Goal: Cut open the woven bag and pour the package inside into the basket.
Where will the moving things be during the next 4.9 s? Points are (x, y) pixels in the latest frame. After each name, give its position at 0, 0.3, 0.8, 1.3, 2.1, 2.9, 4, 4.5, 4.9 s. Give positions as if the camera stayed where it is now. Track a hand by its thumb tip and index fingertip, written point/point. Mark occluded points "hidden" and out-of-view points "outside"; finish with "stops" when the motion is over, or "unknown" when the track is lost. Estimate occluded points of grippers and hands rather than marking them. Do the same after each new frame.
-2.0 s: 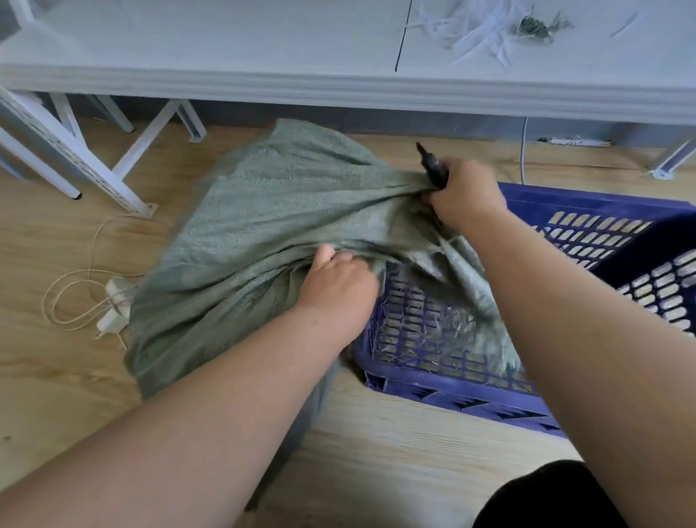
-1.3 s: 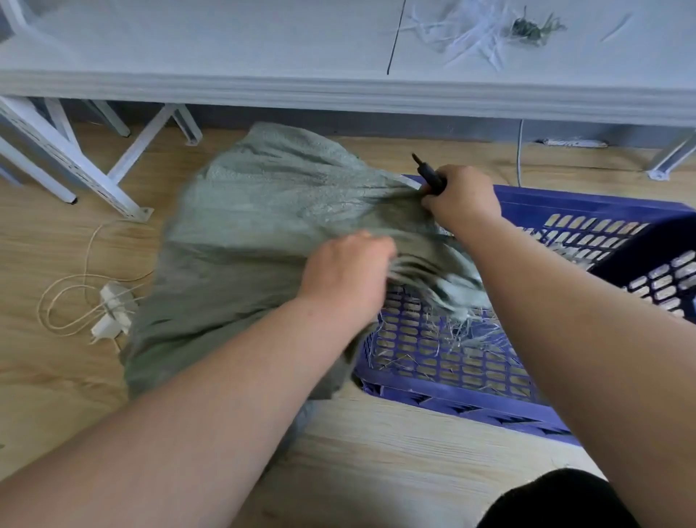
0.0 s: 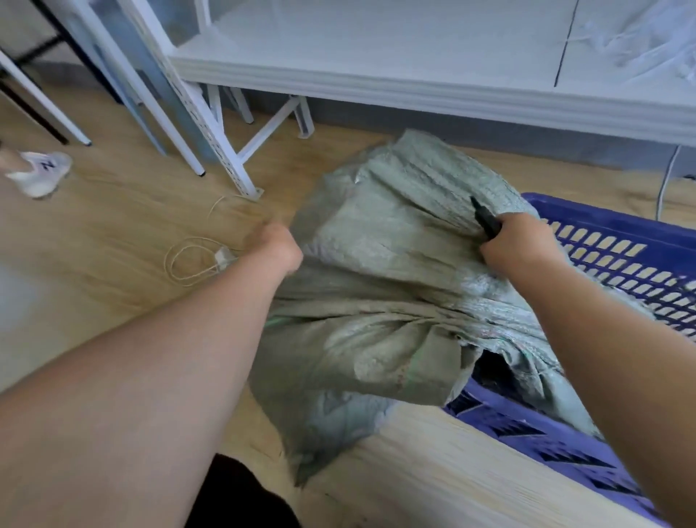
green woven sack: (397, 288) (396, 293) (384, 281) (373, 221) hidden outside hidden outside outside
black utility knife: (487, 220) (481, 219) (382, 174) (428, 141) hidden hidden hidden hidden hidden
left hand: (291, 251)/(279, 218) (288, 273)/(285, 275) (338, 193)/(341, 192) (370, 133)/(368, 144) outside unknown
right hand: (497, 246)/(491, 236) (492, 249)/(486, 238) (334, 186)/(373, 155) (400, 148)/(410, 145) unknown

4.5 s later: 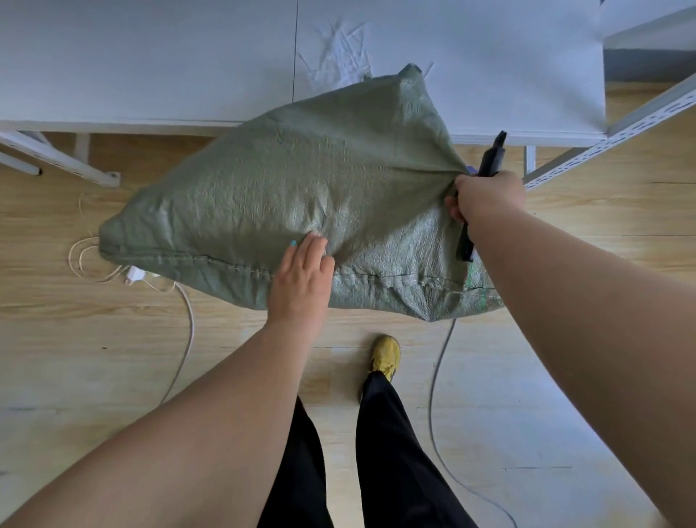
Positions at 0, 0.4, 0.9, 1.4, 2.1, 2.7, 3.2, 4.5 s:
green woven sack: (321, 207) (324, 201) (376, 180) (463, 277) (508, 259) (565, 202) (553, 243) (557, 208)
black utility knife: (485, 180) (476, 204) (466, 220) (605, 222) outside outside outside hidden
left hand: (310, 298)/(319, 269) (321, 267)/(329, 265) (417, 221)/(416, 213) (396, 221)/(406, 210) (389, 58)/(414, 46) outside outside outside
right hand: (459, 185)/(462, 181) (447, 200)/(450, 196) (435, 241)/(454, 244) (561, 245)/(583, 261) outside outside outside outside

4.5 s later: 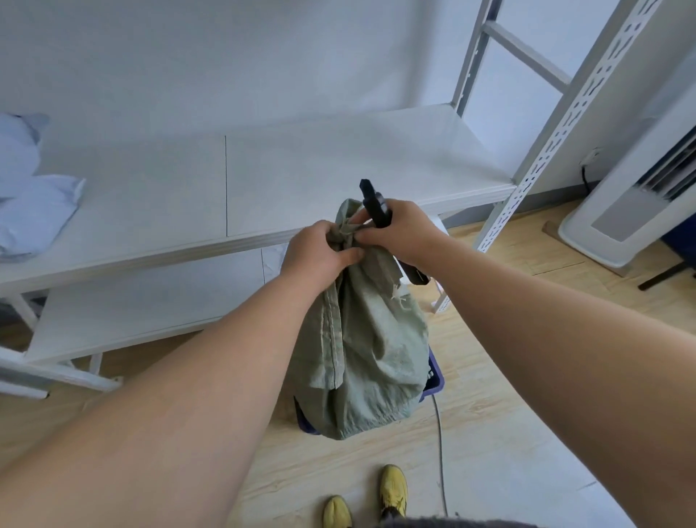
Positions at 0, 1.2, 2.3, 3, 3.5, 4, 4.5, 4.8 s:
green woven sack: (364, 332) (359, 328) (347, 310) (357, 299) (360, 312) (343, 297) (360, 273) (358, 280)
black utility knife: (381, 216) (389, 223) (367, 196) (376, 172) (381, 244) (350, 284) (400, 215) (391, 222)
left hand: (364, 249)/(345, 235) (351, 304)/(306, 274) (324, 225)/(331, 192) (361, 274)/(319, 229) (345, 268)/(346, 265) (325, 258)/(329, 262) (355, 286)/(341, 270) (365, 294)/(338, 264)
right hand: (359, 235)/(353, 223) (352, 226)/(371, 228) (351, 214)/(353, 203) (350, 189)/(360, 187) (338, 205)/(350, 220) (319, 319)/(345, 259) (377, 223)/(383, 225) (373, 230)/(380, 235)

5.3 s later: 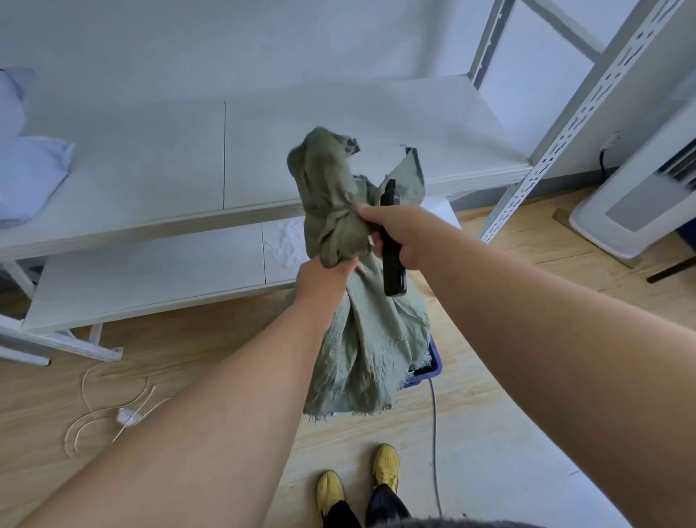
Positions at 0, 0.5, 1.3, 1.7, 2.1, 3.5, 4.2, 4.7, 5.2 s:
green woven sack: (359, 283) (346, 296) (353, 228) (357, 226) (358, 232) (346, 274) (355, 225) (351, 217) (342, 212)
black utility knife: (391, 242) (379, 254) (390, 185) (394, 166) (386, 183) (376, 261) (395, 196) (397, 182) (388, 170)
left hand: (356, 254)/(350, 258) (368, 235)/(355, 242) (368, 257)/(356, 230) (370, 259)/(354, 232) (368, 264)/(355, 242) (365, 234)/(344, 251) (364, 250)/(346, 228) (359, 247)/(338, 218) (353, 244)/(329, 221)
right hand: (355, 209)/(366, 222) (347, 269)/(362, 259) (368, 187)/(374, 197) (373, 175)/(378, 181) (371, 192)/(381, 197) (342, 286)/(367, 257) (376, 209)/(385, 212) (376, 198)/(379, 198) (364, 190)/(373, 196)

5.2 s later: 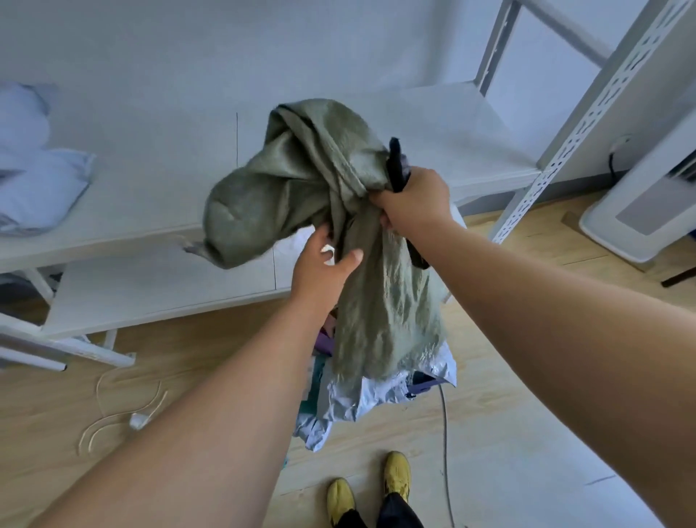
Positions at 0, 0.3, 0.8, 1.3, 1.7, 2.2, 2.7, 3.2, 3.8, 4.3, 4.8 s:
green woven sack: (353, 218) (340, 194) (328, 218) (320, 182) (310, 197) (333, 165) (326, 175) (315, 169) (316, 207) (293, 215) (317, 201)
black utility knife: (399, 176) (395, 162) (395, 207) (410, 225) (401, 192) (411, 132) (399, 132) (381, 107) (394, 131) (438, 241) (434, 213)
left hand: (365, 249)/(341, 226) (370, 254)/(332, 223) (337, 237)/(331, 238) (382, 193)/(375, 191) (367, 216)/(361, 203) (365, 225)/(344, 195) (372, 225)/(347, 193) (357, 214)/(328, 183) (384, 254)/(317, 207) (371, 217)/(350, 216) (390, 216)/(362, 208)
right hand: (376, 196)/(384, 202) (364, 173)/(373, 185) (348, 203)/(371, 199) (375, 224)/(385, 221) (383, 213)/(382, 205) (389, 151)/(391, 141) (379, 160)/(375, 145) (370, 140)/(369, 133) (377, 156)/(373, 151) (386, 244)/(398, 215) (389, 200)/(407, 197)

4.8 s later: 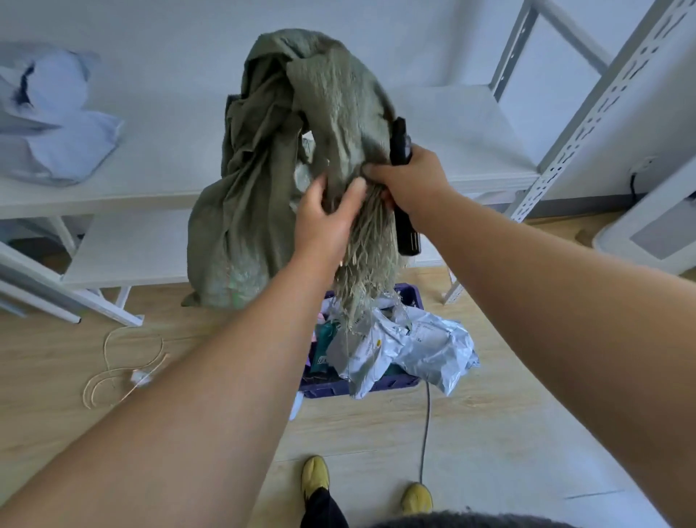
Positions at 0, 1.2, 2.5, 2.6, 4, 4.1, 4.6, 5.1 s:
green woven sack: (299, 163) (321, 164) (643, 312) (641, 331) (578, 273) (574, 283) (552, 322) (552, 322)
black utility knife: (403, 185) (364, 207) outside outside (681, 248) (675, 271) (643, 296) (503, 314)
left hand: (361, 182)/(342, 177) (323, 190)/(348, 186) (548, 259)/(525, 236) (559, 269)/(539, 249) (629, 253)/(613, 246) (632, 259)/(616, 255) (601, 275)/(587, 270) (448, 303)/(438, 295)
right hand: (365, 170)/(379, 167) (320, 221)/(338, 190) outside outside outside/(681, 237) outside/(677, 264) (651, 310)/(649, 313) (499, 325)/(496, 327)

